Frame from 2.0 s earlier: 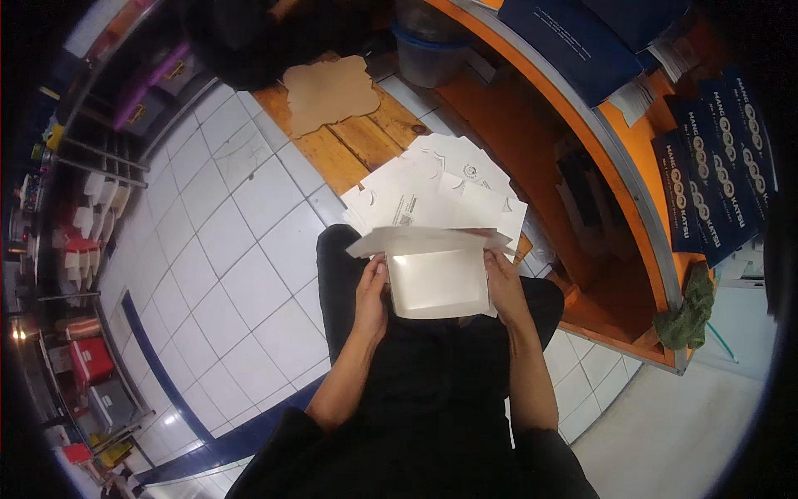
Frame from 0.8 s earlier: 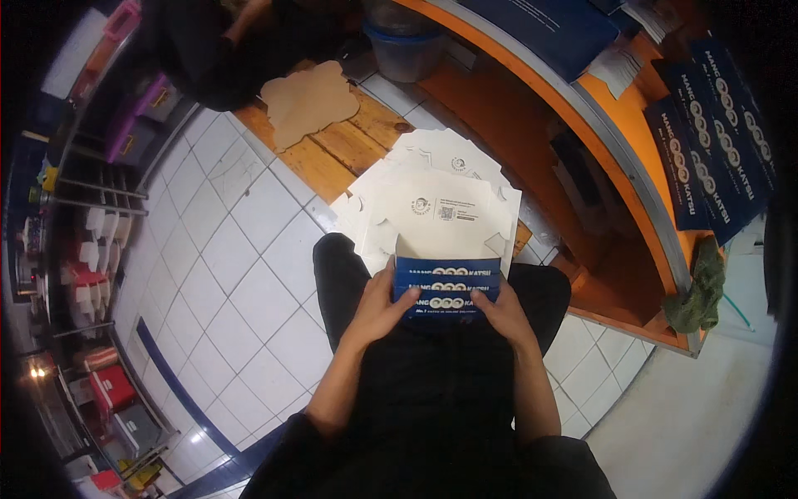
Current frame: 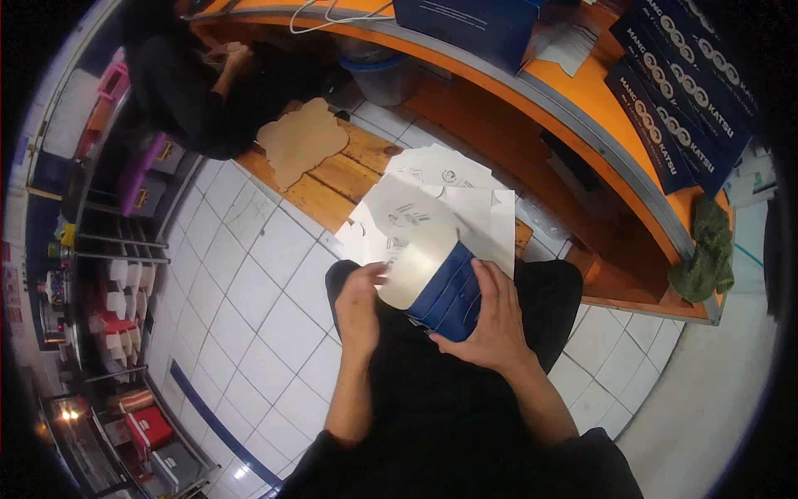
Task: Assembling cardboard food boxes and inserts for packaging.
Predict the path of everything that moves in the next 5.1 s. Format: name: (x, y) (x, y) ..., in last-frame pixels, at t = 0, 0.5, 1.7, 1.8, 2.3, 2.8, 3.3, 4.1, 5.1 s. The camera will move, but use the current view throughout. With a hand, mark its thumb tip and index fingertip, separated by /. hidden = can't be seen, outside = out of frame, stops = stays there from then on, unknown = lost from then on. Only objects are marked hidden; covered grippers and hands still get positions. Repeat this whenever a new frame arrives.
stack of nested blue food boxes: (434, 281) (437, 289) (436, 275) (443, 280) (450, 275) (436, 277) (445, 263) (432, 322) (453, 314)
blue food box with white lid: (709, 52) (709, 52) (709, 52) (709, 52) (709, 52) (709, 52) hidden (440, 233) (455, 271)
left hand: (361, 275)/(380, 266) (439, 285)/(437, 297) (385, 269)/(391, 266) (376, 273)/(376, 265) (412, 277)/(411, 287) (392, 278)/(388, 265) (397, 281)/(382, 270) (376, 284)/(367, 267) (387, 278)/(391, 267)
right hand: (441, 333)/(477, 260) (440, 345)/(449, 275) (454, 320)/(481, 257) (477, 296)/(491, 258) (485, 272)/(484, 281) (492, 316)/(493, 286) unknown

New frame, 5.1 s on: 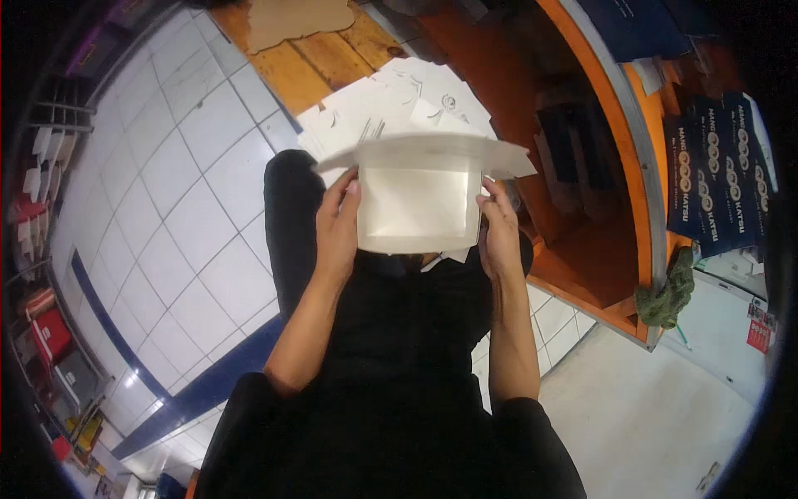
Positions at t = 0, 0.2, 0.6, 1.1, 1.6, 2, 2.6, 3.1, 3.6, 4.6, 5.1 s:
stack of nested blue food boxes: (418, 247) (422, 219) (409, 222) (411, 212) (416, 232) (407, 227) (446, 222) (385, 155) (418, 159) (387, 204) (390, 223)
blue food box with white lid: (419, 200) (420, 204) (402, 216) (405, 206) (412, 209) (403, 199) (415, 177) (380, 146) (408, 150) hidden hidden
blue food box with white lid: (756, 175) (756, 175) (756, 175) (756, 175) (756, 175) (756, 175) (756, 175) (756, 175) (763, 188) (421, 138) (393, 169)
left hand: (357, 182)/(361, 171) (357, 190)/(360, 177) (352, 194)/(352, 183) (331, 196)/(351, 182) (394, 209)/(365, 206) (375, 195)/(349, 213) (454, 219)/(436, 207) (426, 207)/(426, 198) (464, 216)/(449, 174) (360, 122)/(355, 112) (341, 182)/(332, 155)
right hand: (484, 198)/(477, 180) (482, 200)/(476, 179) (467, 194)/(459, 194) (485, 206)/(461, 203) (446, 220)/(452, 219) (447, 223)/(449, 221) (421, 274)/(480, 214) (580, 239)/(608, 217) unknown

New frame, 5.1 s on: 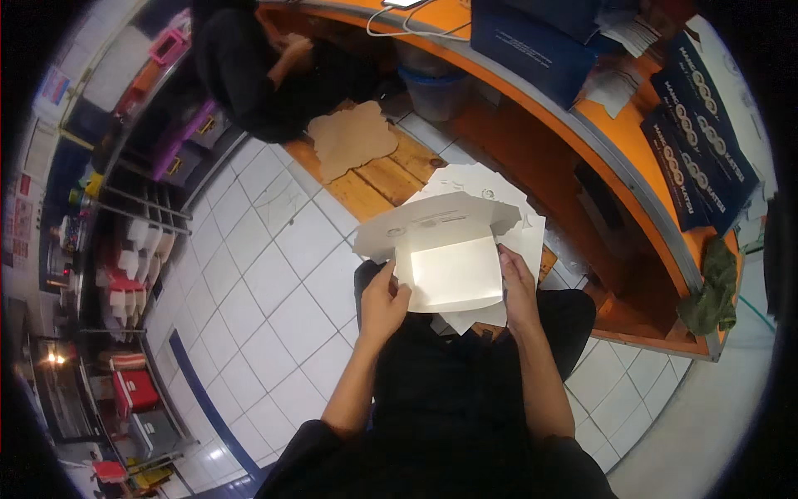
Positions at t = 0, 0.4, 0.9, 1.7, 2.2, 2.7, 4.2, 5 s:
stack of nested blue food boxes: (449, 307) (445, 291) (445, 291) (478, 259) (488, 296) (472, 304) (470, 304) (468, 281)
blue food box with white lid: (449, 264) (445, 273) (446, 279) (486, 238) (488, 268) (471, 274) stops
left hand: (407, 281)/(398, 262) (392, 278)/(388, 263) (389, 281)/(391, 272) (418, 262)/(420, 258) (430, 299)/(423, 270) (439, 278)/(428, 305) (412, 271)/(413, 265) (431, 288)/(429, 277)
right hand: (503, 256)/(497, 247) (493, 254)/(487, 248) (487, 254)/(482, 237) (504, 222)/(509, 215) (539, 271)/(520, 265) (493, 285)/(506, 288) (501, 314)/(508, 288) (492, 327)/(520, 279)

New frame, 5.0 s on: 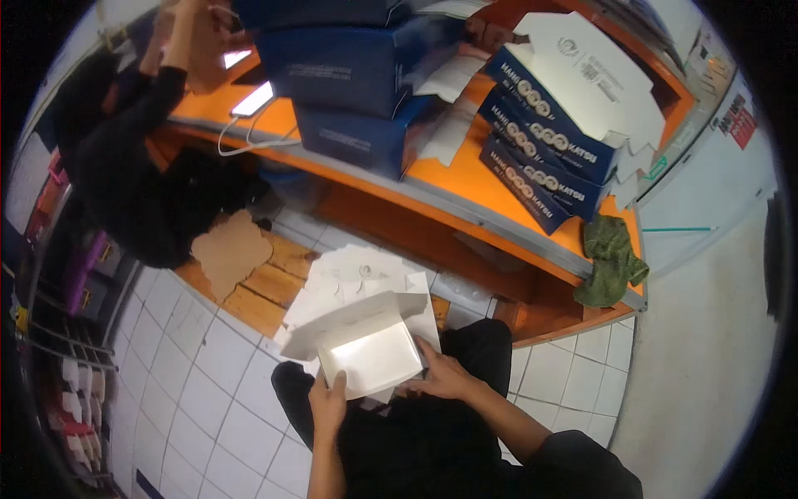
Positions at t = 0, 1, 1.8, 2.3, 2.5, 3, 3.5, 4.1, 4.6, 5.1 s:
stack of nested blue food boxes: (370, 356) (384, 357) (398, 390) (386, 383) (379, 373) (384, 377) (377, 370) (386, 367) (369, 339) (364, 343)
blue food box with white lid: (564, 110) (481, 108) (385, 345) (378, 352) (377, 358) (384, 365) (376, 360) (374, 336) (368, 330) (364, 337)
left hand: (338, 373)/(335, 363) (338, 359)/(336, 351) (334, 362)/(329, 353) (330, 370)/(321, 357) (318, 373)/(320, 357) (325, 370)/(327, 364) (344, 408)/(323, 377) (350, 357)/(347, 376) (306, 364)/(314, 342) (327, 358)/(317, 346)
right hand: (409, 386)/(417, 335) (499, 237)/(486, 220) (426, 379)/(438, 345) (425, 325)/(414, 316) (419, 330)/(411, 324) (410, 328)/(409, 326) (436, 335)/(411, 336) (400, 344)/(414, 346) (400, 374)/(416, 311) (541, 236)/(554, 216)

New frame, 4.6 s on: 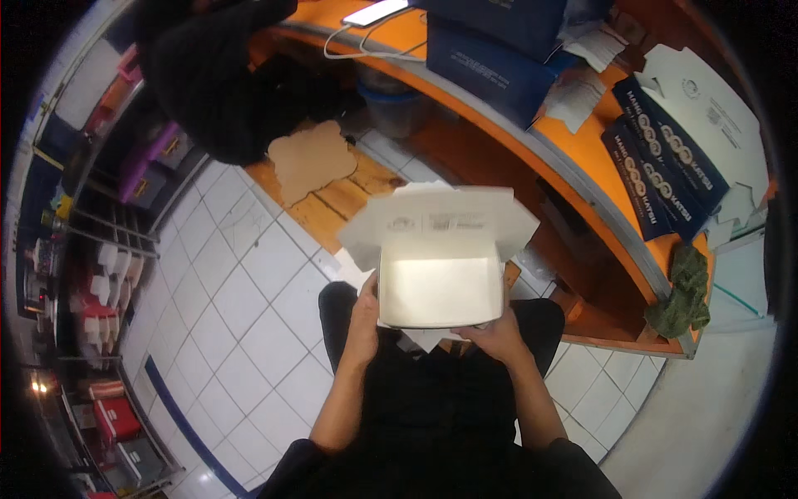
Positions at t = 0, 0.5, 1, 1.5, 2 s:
stack of nested blue food boxes: (440, 284) (432, 287) (443, 288) (441, 330) (445, 326)
blue food box with white lid: (683, 143) (683, 143) (752, 145) (458, 277) (442, 278)
left hand: (370, 292)/(382, 271) (390, 292)/(382, 276) (403, 290)/(402, 278) (401, 288)/(394, 283) (384, 289)/(380, 274)
right hand: (457, 330)/(493, 271) (648, 244)/(666, 230) (728, 224)/(734, 207) (494, 337)/(486, 333) (510, 265)/(501, 246)

